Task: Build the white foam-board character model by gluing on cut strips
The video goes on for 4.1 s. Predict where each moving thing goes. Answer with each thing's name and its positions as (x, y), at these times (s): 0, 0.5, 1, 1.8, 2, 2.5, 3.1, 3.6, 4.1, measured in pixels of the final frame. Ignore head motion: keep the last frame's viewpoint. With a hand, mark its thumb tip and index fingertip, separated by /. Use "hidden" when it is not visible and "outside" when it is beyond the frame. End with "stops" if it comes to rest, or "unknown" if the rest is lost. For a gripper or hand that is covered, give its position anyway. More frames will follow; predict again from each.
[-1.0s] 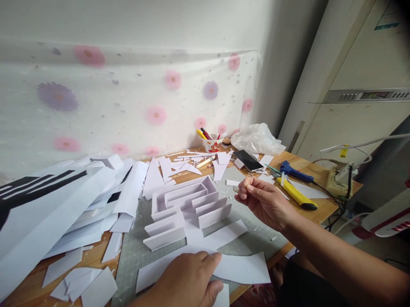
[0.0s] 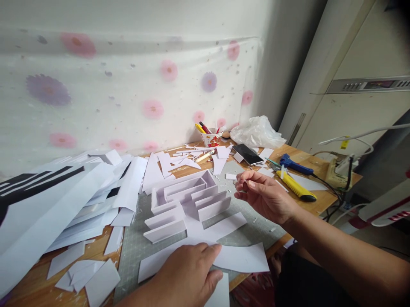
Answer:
white foam-board strip: (221, 292) (222, 288) (222, 287) (224, 286) (224, 285) (224, 286) (223, 288) (220, 290) (214, 237)
left hand: (216, 274)/(223, 251) (217, 274)/(223, 250) (218, 274)/(222, 251) (217, 277)/(222, 249) (218, 275)/(222, 251) (218, 276)/(222, 252) (218, 276)/(223, 252) (217, 268)/(224, 255) (207, 234)/(210, 228)
right hand: (249, 183)/(245, 180) (256, 189)/(247, 179) (250, 187)/(255, 188) (244, 186)/(246, 187) (246, 185)/(245, 183) (244, 185)/(246, 184) (243, 193)/(254, 192) (246, 188)/(248, 197) (225, 252)/(220, 238)

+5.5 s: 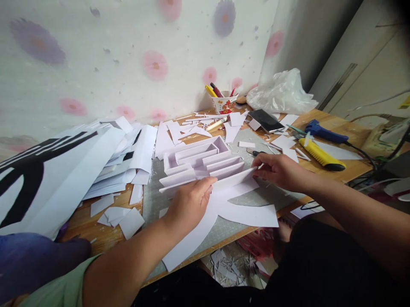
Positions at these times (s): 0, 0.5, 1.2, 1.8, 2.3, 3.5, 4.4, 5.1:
white foam-board strip: (232, 181) (232, 181) (234, 183) (243, 186) (241, 183) (204, 191) (210, 192) (212, 199)
black utility knife: (259, 154) (259, 154) (259, 154) (259, 154) (259, 154) (259, 154) (266, 179) (260, 206)
left hand: (209, 188)/(216, 182) (209, 189)/(217, 180) (209, 194)/(218, 180) (227, 215)/(233, 202) (226, 212)/(230, 201) (209, 206)/(203, 167) (221, 220)/(218, 179) (226, 237)/(223, 182)
right hand: (255, 173)/(254, 172) (257, 173)/(255, 171) (256, 176)/(255, 176) (265, 181)/(260, 177) (263, 179)/(258, 176) (239, 218)/(227, 207) (269, 186)/(255, 169) (267, 222)/(243, 197)

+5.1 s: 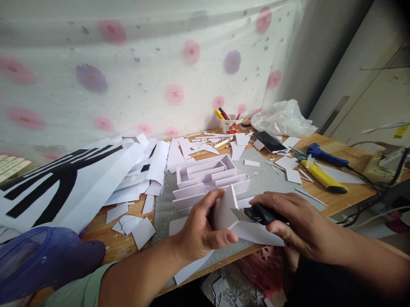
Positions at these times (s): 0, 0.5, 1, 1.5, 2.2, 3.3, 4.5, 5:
white foam-board strip: (225, 209) (229, 216) (231, 219) (234, 221) (238, 226) (230, 206) (240, 199) (242, 196)
black utility knife: (266, 215) (268, 213) (268, 221) (269, 216) (272, 213) (274, 170) (297, 178) (297, 178)
left hand: (238, 241)/(233, 195) (241, 256)/(235, 199) (245, 259)/(240, 202) (247, 262)/(243, 203) (255, 276)/(244, 203) (243, 227)/(228, 187) (224, 203)/(224, 203) (225, 201)/(228, 193)
right hand: (272, 230)/(252, 209) (273, 228)/(253, 205) (281, 239)/(257, 211) (277, 232)/(255, 206) (279, 228)/(255, 201) (267, 173)/(266, 168) (284, 165)/(280, 163) (317, 157)/(321, 152)

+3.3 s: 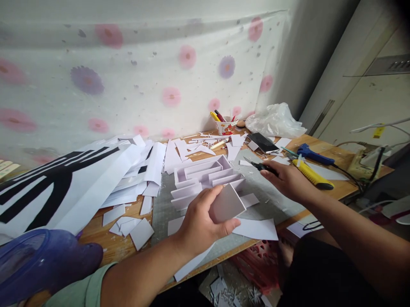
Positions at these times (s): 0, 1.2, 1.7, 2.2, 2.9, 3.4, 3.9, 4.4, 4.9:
white foam-board strip: (227, 204) (236, 197) (238, 195) stops
black utility knife: (268, 169) (301, 183) stops
blue hot glue gun: (311, 154) (311, 154) (306, 150) (316, 144) (311, 152) (317, 152) (270, 171) stops
left hand: (239, 222)/(225, 185) (221, 201)/(221, 201) (222, 200)/(225, 192) (223, 199)/(227, 190) (225, 198)/(228, 190) (223, 198)/(228, 191) stops
right hand: (261, 172)/(260, 168) (277, 165)/(273, 162) (308, 157)/(311, 152) (320, 148)/(321, 147) (308, 159)/(314, 162) (303, 165)/(301, 163) (260, 180)/(260, 177) stops

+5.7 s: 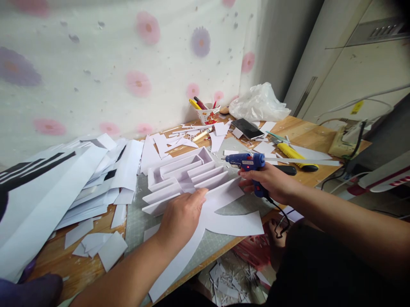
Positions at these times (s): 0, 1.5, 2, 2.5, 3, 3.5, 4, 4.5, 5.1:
left hand: (200, 199)/(206, 193) (204, 209)/(213, 193) (203, 206)/(212, 199) (202, 203)/(211, 200) stops
right hand: (240, 175)/(241, 171) (242, 180)/(240, 180) (240, 178)/(239, 181) (239, 177)/(240, 180) (239, 177)/(239, 180) (238, 176)/(240, 181) (238, 177)/(241, 184) (238, 176)/(239, 181) (237, 176)/(238, 180)

